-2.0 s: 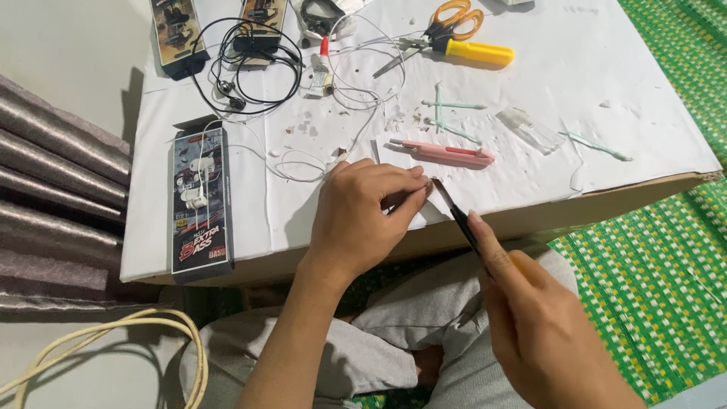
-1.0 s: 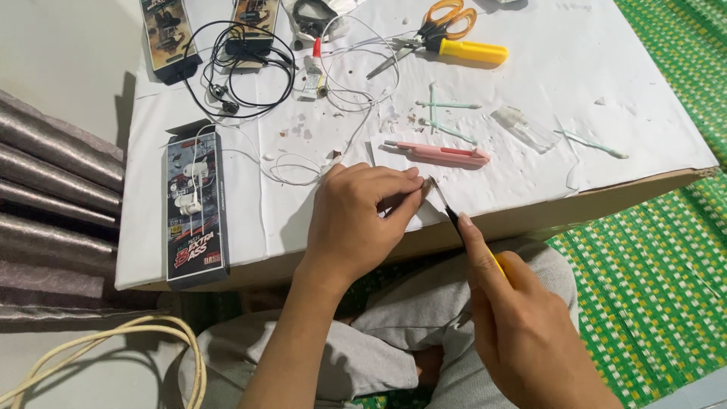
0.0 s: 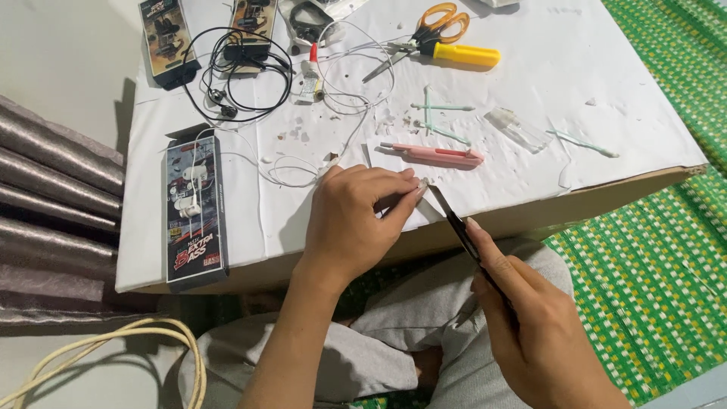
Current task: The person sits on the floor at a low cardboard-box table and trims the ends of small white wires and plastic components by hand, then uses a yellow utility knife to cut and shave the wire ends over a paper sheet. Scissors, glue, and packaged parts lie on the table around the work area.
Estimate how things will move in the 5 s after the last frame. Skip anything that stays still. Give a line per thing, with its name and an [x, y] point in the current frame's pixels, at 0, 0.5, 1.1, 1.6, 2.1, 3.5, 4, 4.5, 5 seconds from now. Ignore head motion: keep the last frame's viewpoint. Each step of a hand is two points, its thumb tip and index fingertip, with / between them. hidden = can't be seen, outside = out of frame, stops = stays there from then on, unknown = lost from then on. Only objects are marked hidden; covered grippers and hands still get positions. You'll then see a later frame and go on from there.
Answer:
yellow and black utility knife: [470, 248] [474, 245] [479, 243] [469, 234] [466, 227] [475, 229] [475, 222] [454, 223] [469, 230]
right hand: [481, 290]/[467, 224] [484, 286]/[469, 222] [488, 283]/[477, 219] [478, 271]/[461, 206] [482, 272]/[459, 204] [498, 271]/[463, 202] [479, 257]/[448, 185] [473, 260]/[437, 196] [488, 270]/[462, 204]

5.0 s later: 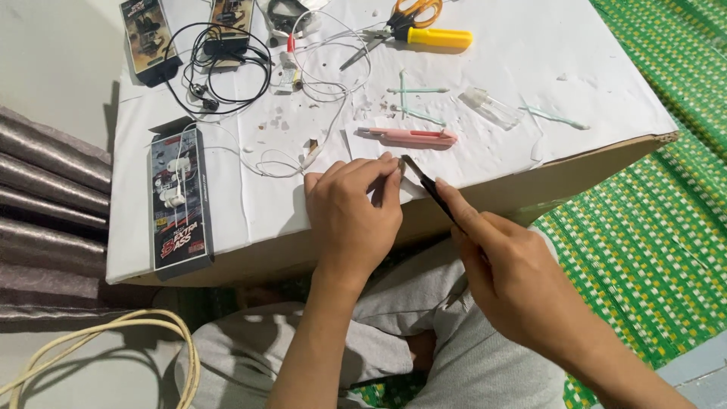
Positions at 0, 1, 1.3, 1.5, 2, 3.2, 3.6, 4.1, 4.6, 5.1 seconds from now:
yellow and black utility knife: [445, 207] [435, 200] [458, 202] [481, 222] [493, 200] [440, 230] [437, 236] [434, 241] [435, 236] [430, 228]
left hand: [392, 175]/[397, 171] [392, 178]/[397, 171] [394, 177]/[397, 172] [398, 174]/[397, 165] [389, 172]/[382, 169] [370, 168]/[365, 172] [373, 171]/[367, 175] [375, 175]/[372, 176] [385, 173]/[376, 177] [386, 172]/[378, 178]
right hand: [466, 245]/[437, 182] [457, 231]/[414, 170] [469, 241]/[433, 176] [489, 255]/[475, 191] [499, 231]/[484, 191] [447, 260]/[430, 229] [442, 269]/[440, 222] [435, 272]/[433, 229] [435, 265]/[435, 226] [432, 259]/[430, 221]

